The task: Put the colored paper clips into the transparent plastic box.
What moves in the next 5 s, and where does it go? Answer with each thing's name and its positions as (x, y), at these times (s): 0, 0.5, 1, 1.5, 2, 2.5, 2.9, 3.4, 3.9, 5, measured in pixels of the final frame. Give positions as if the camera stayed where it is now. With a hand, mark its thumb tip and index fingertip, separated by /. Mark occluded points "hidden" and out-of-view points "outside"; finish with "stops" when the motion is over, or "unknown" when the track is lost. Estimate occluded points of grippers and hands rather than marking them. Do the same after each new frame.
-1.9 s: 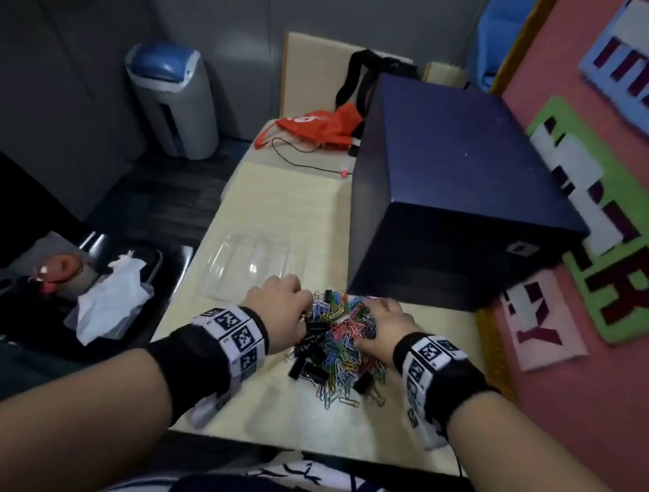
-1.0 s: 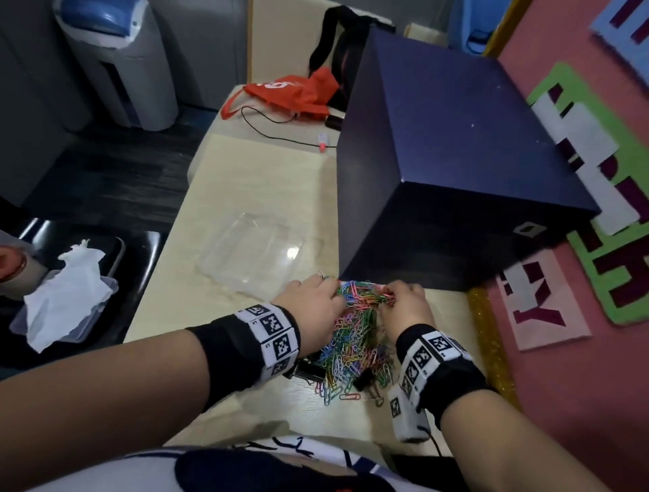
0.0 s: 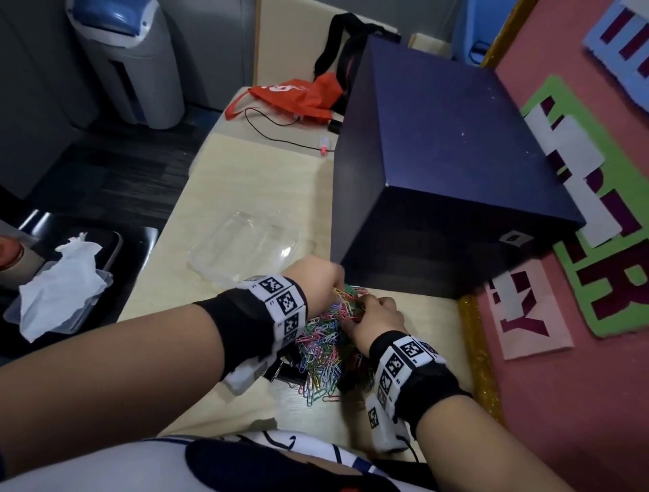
transparent plastic box: (246, 250) (262, 259) (261, 252) (254, 249) stops
bunch of colored paper clips: hidden hidden (324, 294) (263, 260) (266, 265) (266, 265) (266, 265) (266, 265) hidden hidden
bunch of colored paper clips: hidden hidden hidden hidden hidden hidden (346, 323) (352, 301) (284, 268) hidden
left hand: (339, 293)/(341, 283) (265, 244)/(273, 237) (229, 260)/(253, 246) (235, 255)/(251, 245) (299, 301)/(308, 293) (327, 346)/(338, 302) (324, 323)/(333, 305) (338, 298)/(335, 285) (261, 261)/(264, 253) (286, 284)/(274, 271)
right hand: (346, 318)/(363, 299) (353, 318)/(356, 300) (342, 296)/(338, 285) (289, 258)/(273, 236) (354, 317)/(330, 292) (349, 349)/(374, 298) (353, 337)/(354, 314) (364, 310)/(363, 297) (301, 275)/(301, 268) (352, 304)/(342, 299)

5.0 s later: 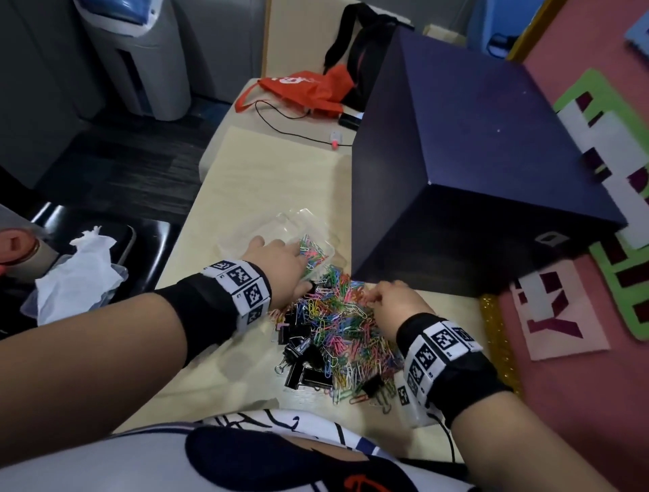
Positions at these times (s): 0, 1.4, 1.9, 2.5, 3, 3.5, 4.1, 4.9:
bunch of colored paper clips: hidden (377, 309) (309, 262) (294, 259) hidden hidden hidden hidden
left hand: (313, 282)/(299, 268) (364, 308)/(359, 293) (291, 258)/(288, 247) (290, 305)/(286, 280) (315, 307)/(317, 291) (327, 337)/(335, 320) (340, 356)/(351, 311) (345, 318)/(347, 313)
right hand: (378, 303)/(367, 297) (385, 315)/(383, 305) (317, 267)/(323, 265) (319, 285)/(296, 268) (374, 333)/(350, 297) (365, 319)/(338, 279) (409, 333)/(374, 296) (375, 337)/(368, 320)

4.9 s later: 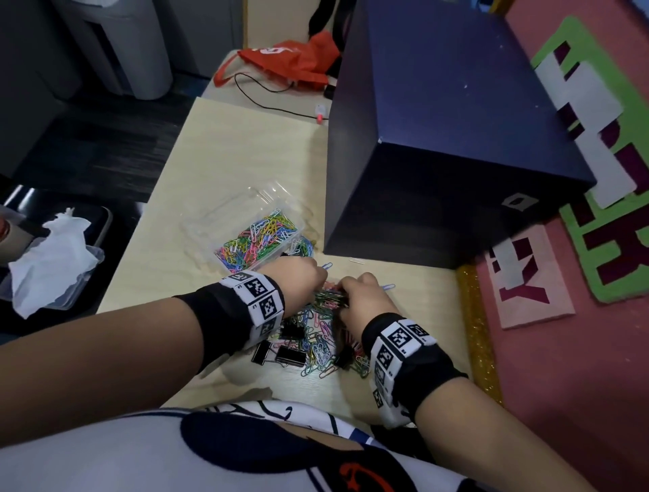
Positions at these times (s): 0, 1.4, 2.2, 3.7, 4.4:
bunch of colored paper clips: (331, 295) (261, 235) hidden hidden hidden
left hand: (312, 291)/(316, 285) (239, 260)/(256, 249) (277, 269)/(284, 256) (323, 280)/(340, 265) (310, 296)/(314, 276)
right hand: (345, 309)/(339, 292) (289, 257)/(271, 248) (344, 296)/(332, 280) (365, 300)/(350, 290) (347, 291)/(322, 264)

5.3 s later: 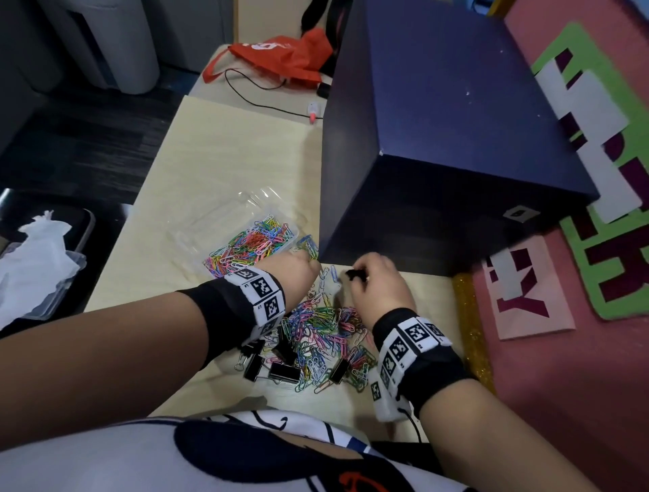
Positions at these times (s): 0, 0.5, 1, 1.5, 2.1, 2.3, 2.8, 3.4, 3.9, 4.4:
bunch of colored paper clips: hidden hidden hidden hidden hidden hidden (333, 320) (334, 295) (260, 245) (254, 240)
black binder clip: (356, 274) (404, 279) stops
black binder clip: hidden hidden hidden (277, 279) (305, 261) stops
left hand: (292, 277)/(308, 268) (292, 270)/(295, 268) (270, 281)/(266, 276) (274, 277)/(273, 273) (296, 297)/(308, 291) (287, 310)/(295, 302) (308, 319)/(316, 303) (310, 284)/(309, 271) (233, 251)/(238, 239) (241, 265)/(254, 241)
right hand: (355, 275)/(354, 266) (383, 306)/(381, 283) (302, 277)/(296, 242) (317, 311)/(297, 280) (355, 322)/(330, 283) (347, 318)/(340, 299) (337, 331)/(338, 308) (341, 302)/(339, 288) (263, 247)/(270, 235) (278, 253)/(255, 240)

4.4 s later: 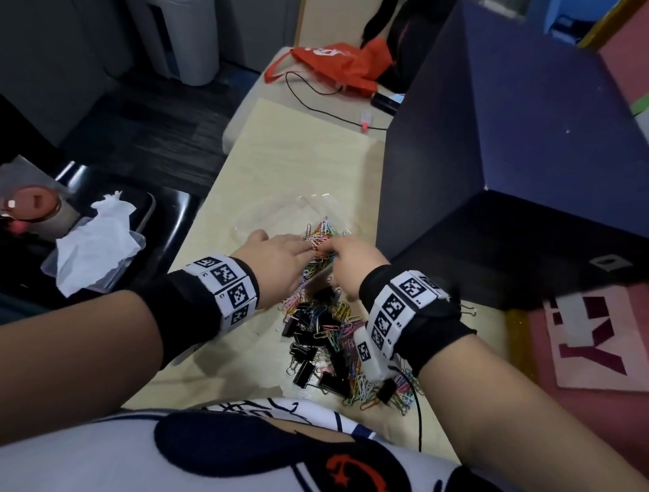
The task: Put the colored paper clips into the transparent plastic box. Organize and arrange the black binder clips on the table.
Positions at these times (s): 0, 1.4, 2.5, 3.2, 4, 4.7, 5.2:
black binder clip: hidden hidden hidden hidden (362, 285) (375, 305) (375, 305)
black binder clip: hidden hidden hidden (349, 324) (362, 325) (441, 314) (441, 314)
black binder clip: (386, 391) (386, 391) (386, 391) (386, 391) (386, 391) (386, 391) (410, 358)
left hand: (305, 272)/(317, 249) (307, 299)/(305, 286) (305, 313)/(319, 306) (324, 298)/(332, 295) (351, 269)/(355, 266) (326, 364)/(342, 337) (341, 388)/(354, 355)
right hand: (342, 265)/(318, 248) (375, 304)/(355, 289) (362, 314)/(343, 286) (397, 348)/(386, 324) (354, 327)/(352, 305) (419, 353)/(398, 325) (383, 394)/(389, 382)

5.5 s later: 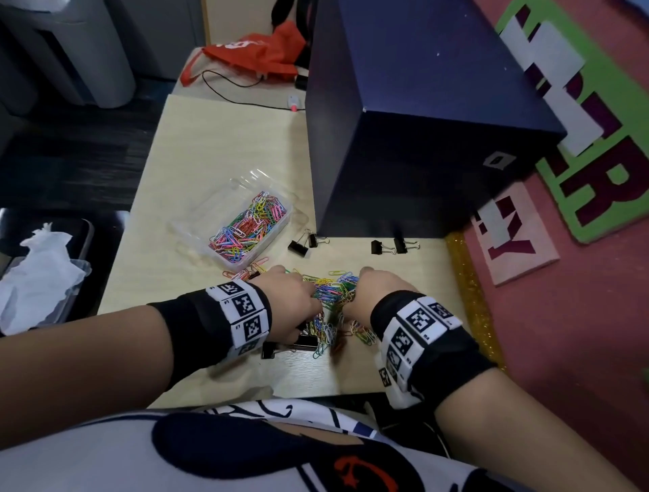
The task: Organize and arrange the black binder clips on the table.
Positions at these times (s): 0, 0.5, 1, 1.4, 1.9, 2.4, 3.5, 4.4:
black binder clip: (374, 276) (387, 245) stops
black binder clip: hidden (314, 280) (294, 244) stops
large black binder clip: (305, 343) (305, 343) (305, 343) (303, 340) (317, 305) (332, 280) (355, 242) hidden
black binder clip: hidden hidden hidden hidden (298, 279) (308, 266) (336, 257) hidden
left hand: (299, 329)/(309, 309) (316, 282)/(321, 265) (293, 292)/(297, 279) (286, 311)/(291, 283) (299, 286)/(312, 267) (312, 270)/(308, 259) (293, 283)/(312, 277) (280, 285)/(291, 268)
right hand: (349, 301)/(364, 286) (383, 266)/(392, 258) (348, 303)/(350, 288) (306, 347)/(287, 320) (319, 305)/(321, 295) (341, 257)/(354, 278) (349, 288)/(326, 275) (329, 274)/(320, 253)

